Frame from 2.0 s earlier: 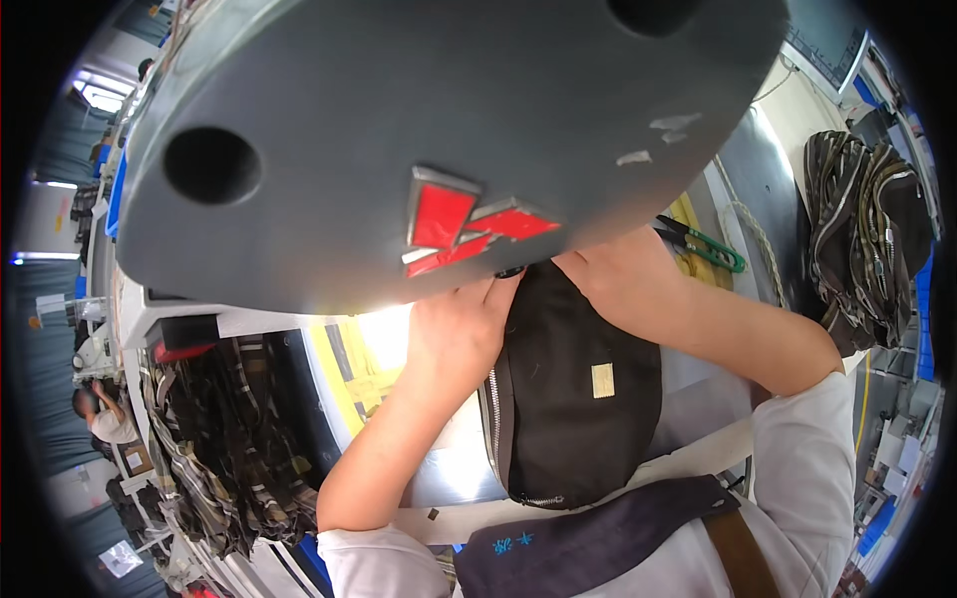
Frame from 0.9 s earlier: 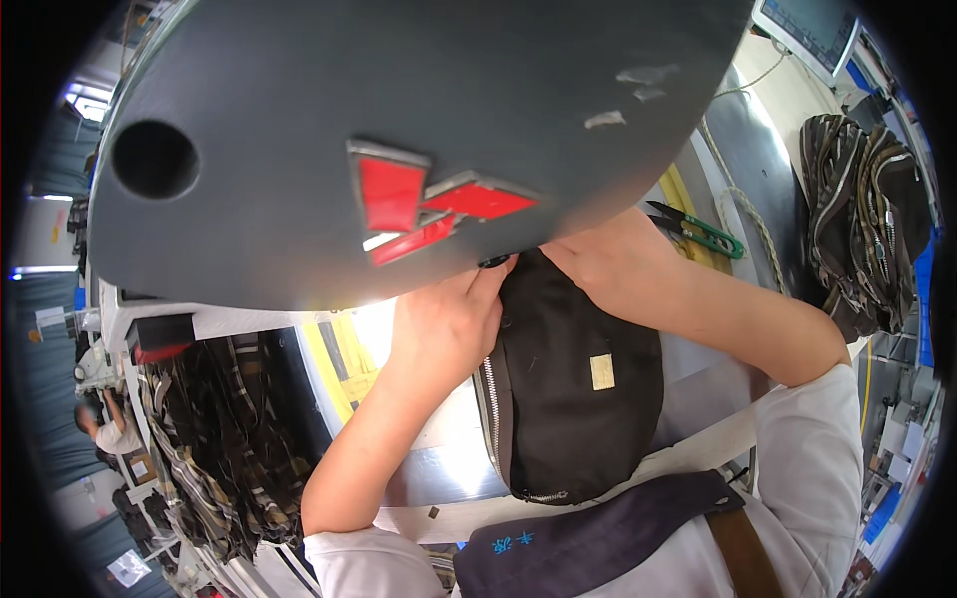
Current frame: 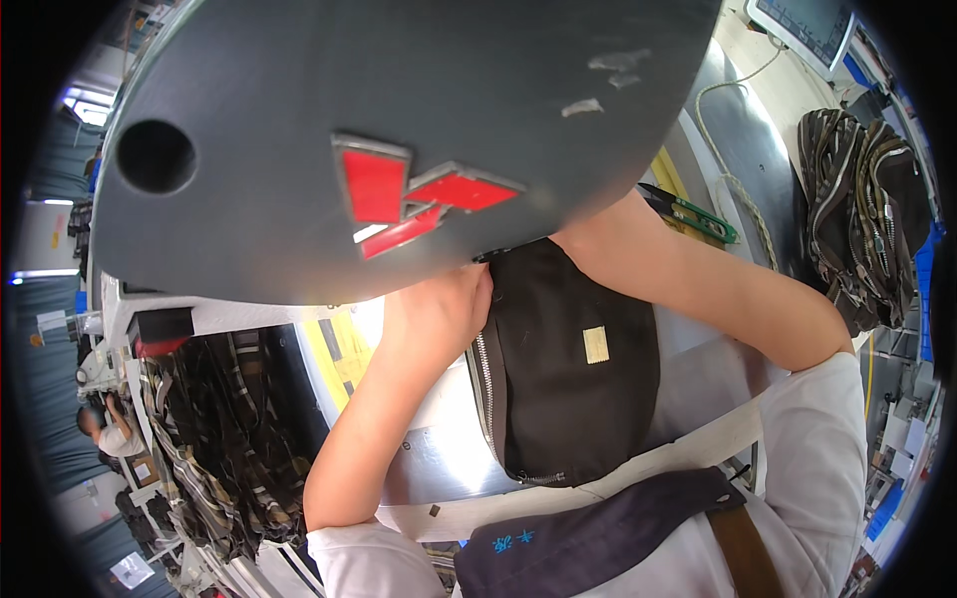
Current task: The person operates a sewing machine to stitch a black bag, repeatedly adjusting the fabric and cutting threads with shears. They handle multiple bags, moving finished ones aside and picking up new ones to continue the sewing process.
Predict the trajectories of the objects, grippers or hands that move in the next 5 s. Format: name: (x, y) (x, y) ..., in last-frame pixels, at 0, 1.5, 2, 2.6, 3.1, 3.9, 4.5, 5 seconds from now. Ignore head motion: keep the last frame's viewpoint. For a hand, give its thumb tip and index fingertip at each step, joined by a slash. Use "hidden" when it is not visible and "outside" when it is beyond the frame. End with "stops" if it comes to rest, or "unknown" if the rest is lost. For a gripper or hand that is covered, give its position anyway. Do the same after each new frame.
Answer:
black zippered bag: (568, 359) (573, 375) (574, 375) (571, 360) (578, 362) (578, 435) stops
green thread snips: (691, 215) (691, 215) (691, 215) (691, 215) (691, 215) (701, 219) (560, 297) (555, 287)
left hand: (468, 261)/(487, 239) (480, 288)/(504, 256) (481, 281)/(504, 250) (474, 267)/(493, 242) (485, 270)/(503, 239) (538, 372)/(537, 346) (543, 376)/(542, 351) (543, 375)/(542, 353)
right hand: (556, 231)/(539, 211) (562, 261)/(543, 229) (562, 255)/(537, 222) (558, 234)/(543, 212) (563, 232)/(545, 210) (709, 237)/(703, 200) (582, 300)/(586, 276) (574, 286)/(585, 265)

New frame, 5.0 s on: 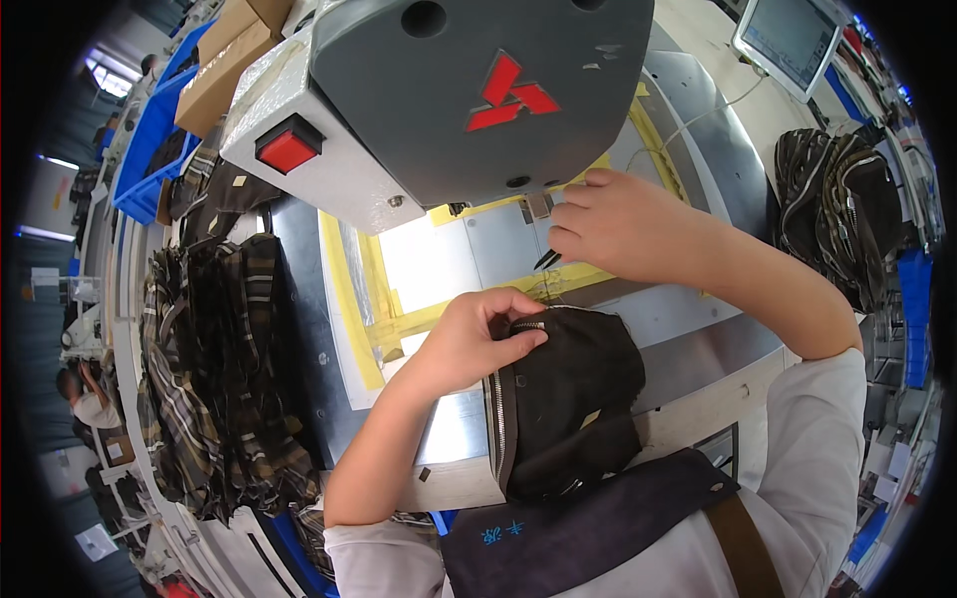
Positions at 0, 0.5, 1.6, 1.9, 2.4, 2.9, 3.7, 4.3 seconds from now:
black zippered bag: (567, 398) (586, 401) (592, 381) (591, 393) (591, 401) (587, 362) (867, 210) (871, 245)
green thread snips: (555, 256) (595, 241) stops
left hand: (540, 337)/(539, 319) (552, 333)/(543, 292) (543, 310)/(542, 293) (542, 322)/(541, 322) (548, 340)/(542, 345) (483, 282)/(466, 276) (528, 357)/(534, 323) (483, 390)/(490, 370)
right hand: (570, 259)/(581, 241) (571, 320)/(575, 303) (576, 303)/(580, 289) (594, 343)/(604, 335) (594, 351)/(608, 351) (622, 334)/(597, 282) (898, 236)/(905, 232) (824, 270)/(827, 262)

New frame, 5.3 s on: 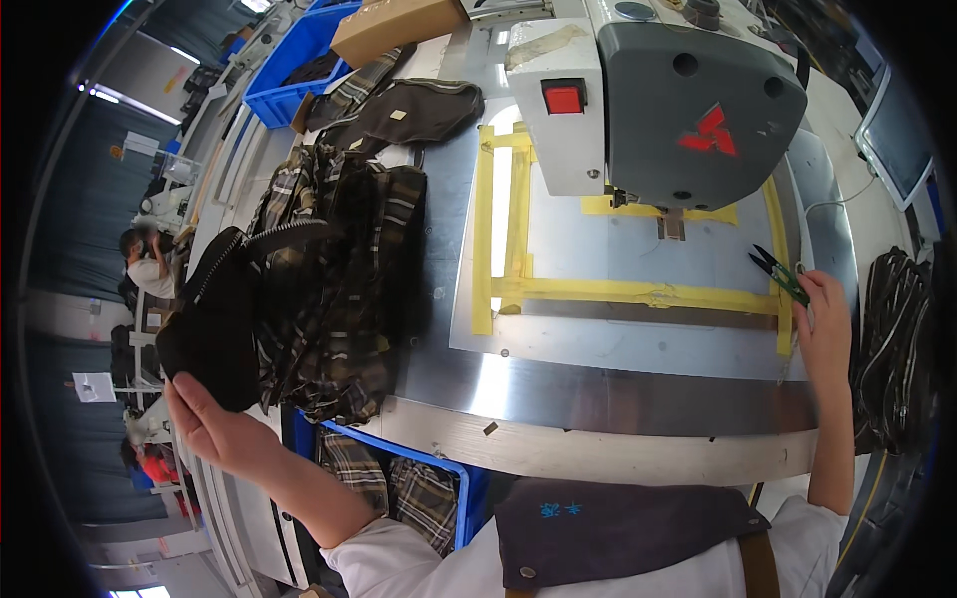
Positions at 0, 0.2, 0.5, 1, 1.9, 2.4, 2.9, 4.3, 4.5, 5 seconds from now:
black zippered bag: (217, 321) (328, 336) (656, 331) (669, 374) (619, 350) (650, 367) (631, 351) (638, 361) stops
left hand: (173, 378)/(179, 357) (228, 394)/(239, 344) (563, 295)/(587, 254) (668, 290)/(663, 270) (635, 267)/(628, 250) (648, 273)/(648, 259) (650, 286)/(645, 264) (650, 291)/(652, 288) (637, 298)/(648, 287) (648, 291)/(652, 278)
right hand: (798, 305)/(801, 278) (703, 378)/(711, 301) (725, 330)/(723, 273) (678, 300)/(681, 309) (674, 283)/(667, 275) (673, 276)/(680, 263) (666, 285)/(661, 274) (673, 268)/(673, 269) (668, 278)/(667, 277) (671, 290)/(674, 278)

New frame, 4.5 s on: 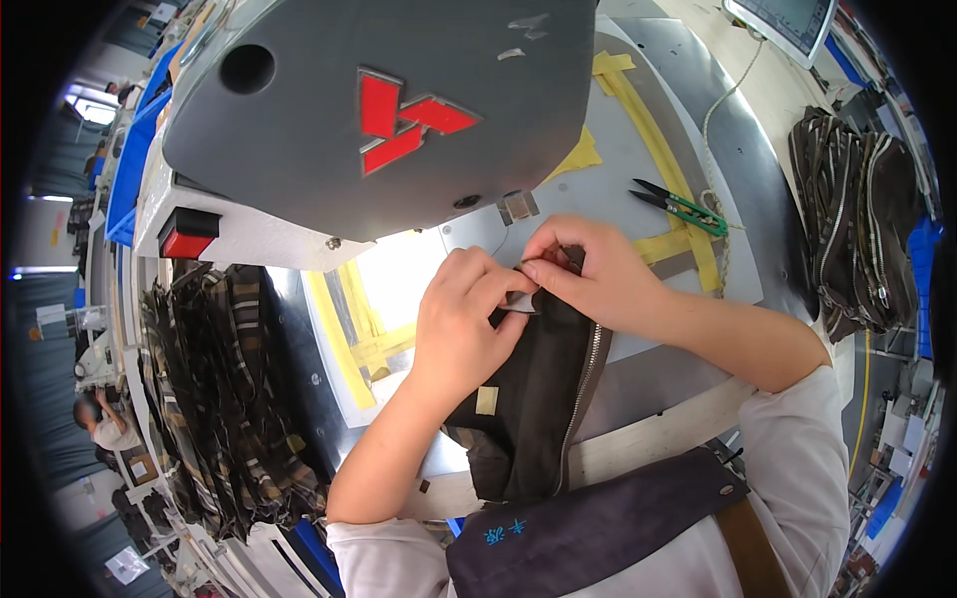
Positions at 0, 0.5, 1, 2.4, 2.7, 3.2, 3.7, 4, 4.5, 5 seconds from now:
left hand: (509, 304)/(512, 291) (515, 294)/(511, 281) (510, 291)/(515, 273) (506, 291)/(501, 281) (508, 293)/(499, 282) (516, 292)/(507, 279) (513, 306)/(515, 293) (513, 295)/(506, 285) (522, 313)/(524, 309) (523, 298)/(513, 291)
right hand: (532, 271)/(533, 268) (541, 284)/(541, 266) (544, 292)/(541, 278) (546, 278)/(532, 253) (549, 284)/(531, 262) (552, 281)/(546, 271) (533, 278)/(535, 275) (550, 292)/(548, 281) (545, 281)/(549, 276) (542, 288)/(540, 277)

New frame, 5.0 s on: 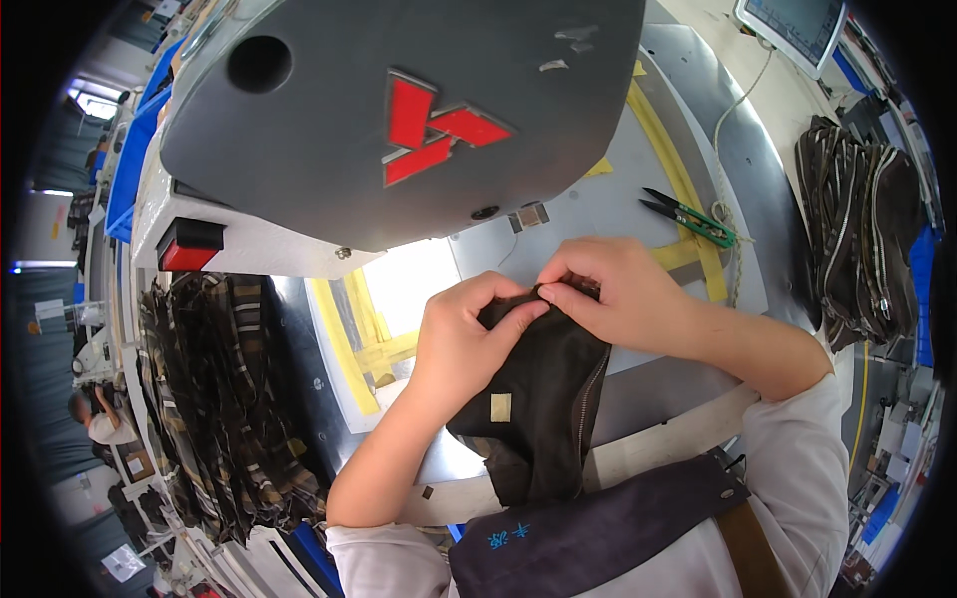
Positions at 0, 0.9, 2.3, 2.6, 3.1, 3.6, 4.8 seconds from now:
black zippered bag: (535, 392) (533, 388) (535, 390) (536, 392) (535, 391) (535, 379) (561, 357)
left hand: (532, 305)/(521, 297) (513, 288)/(510, 282) (517, 292)/(516, 281) (523, 292)/(518, 284) (517, 289)/(514, 280) (513, 263)/(505, 256) (508, 243)/(492, 235)
right hand: (551, 295)/(550, 284) (546, 291)/(553, 286) (546, 298)/(555, 291) (543, 284)/(553, 278) (546, 296)/(553, 282) (553, 264)/(559, 256) (553, 226)/(557, 214)

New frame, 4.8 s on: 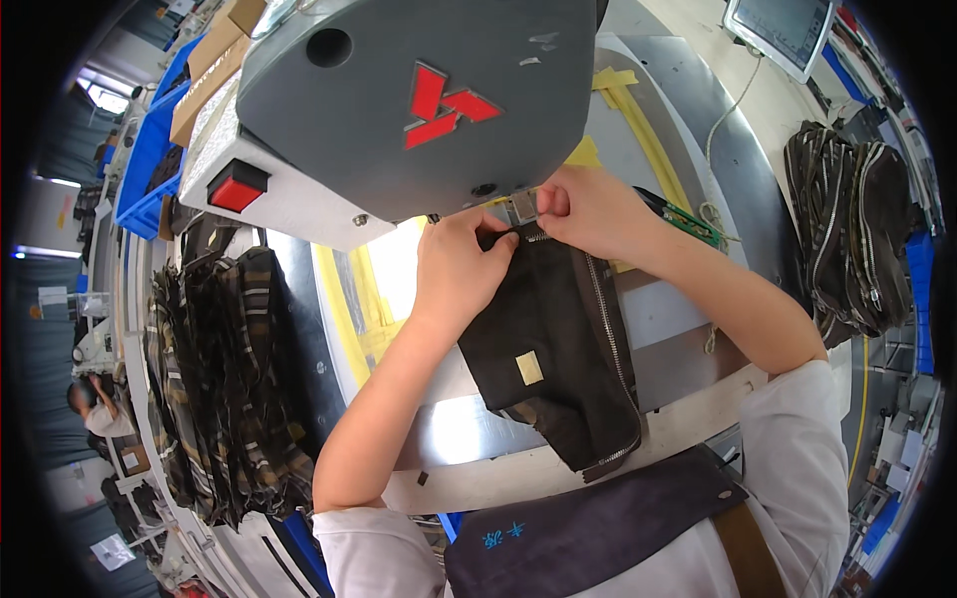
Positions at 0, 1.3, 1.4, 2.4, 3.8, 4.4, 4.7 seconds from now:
black zippered bag: (556, 347) (540, 334) (539, 334) (551, 334) (542, 336) stops
left hand: (507, 238)/(493, 231) (500, 215)/(494, 196) (499, 217)/(492, 197) (525, 271)/(515, 227) stops
right hand: (550, 222)/(553, 212) (550, 235)/(523, 215) (550, 235)/(524, 215) (555, 206)/(554, 196) (551, 207)/(546, 198) (552, 207)/(543, 204) (549, 199)/(546, 190)

